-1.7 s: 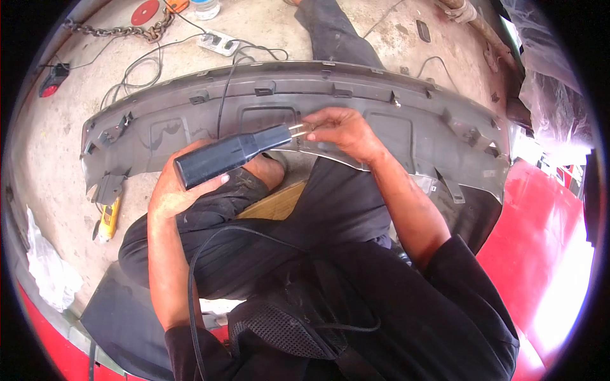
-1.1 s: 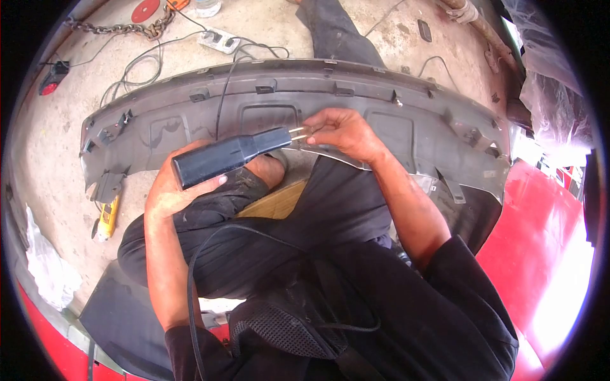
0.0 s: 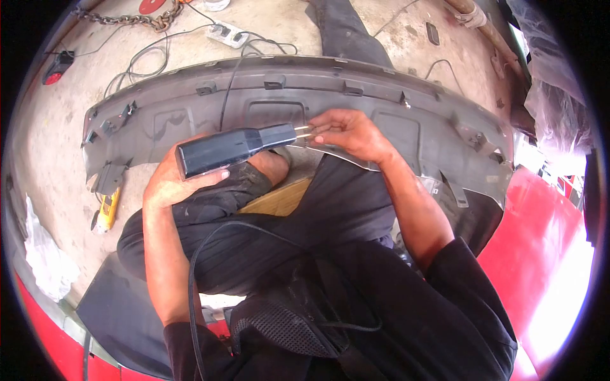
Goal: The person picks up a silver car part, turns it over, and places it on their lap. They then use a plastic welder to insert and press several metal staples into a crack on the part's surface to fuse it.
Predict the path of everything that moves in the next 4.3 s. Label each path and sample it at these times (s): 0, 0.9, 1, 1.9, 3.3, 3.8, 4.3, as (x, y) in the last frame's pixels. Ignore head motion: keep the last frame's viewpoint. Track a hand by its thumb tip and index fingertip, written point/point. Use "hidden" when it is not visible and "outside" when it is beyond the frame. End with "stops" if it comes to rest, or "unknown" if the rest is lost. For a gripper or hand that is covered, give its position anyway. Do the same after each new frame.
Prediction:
small metal staple: (315, 130) (301, 122) (300, 126) stops
right hand: (318, 137)/(309, 124) (327, 124)/(316, 100) (327, 123)/(316, 99) (329, 118)/(318, 95) (328, 117)/(317, 95) unknown

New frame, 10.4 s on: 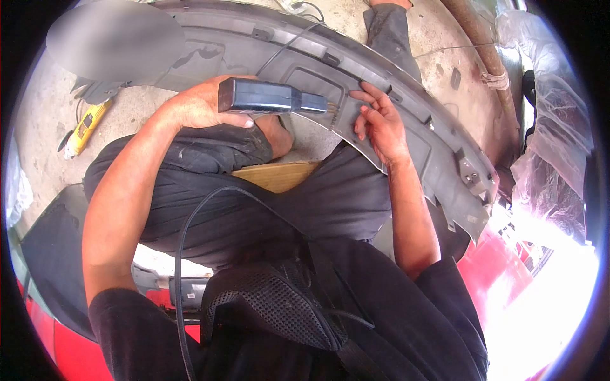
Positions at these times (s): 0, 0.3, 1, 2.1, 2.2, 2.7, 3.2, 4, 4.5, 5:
black plastic welder gun: (272, 98) (270, 99) (272, 97) (273, 99) (273, 99) (272, 100) (273, 99) (274, 99) (267, 87) (260, 74)

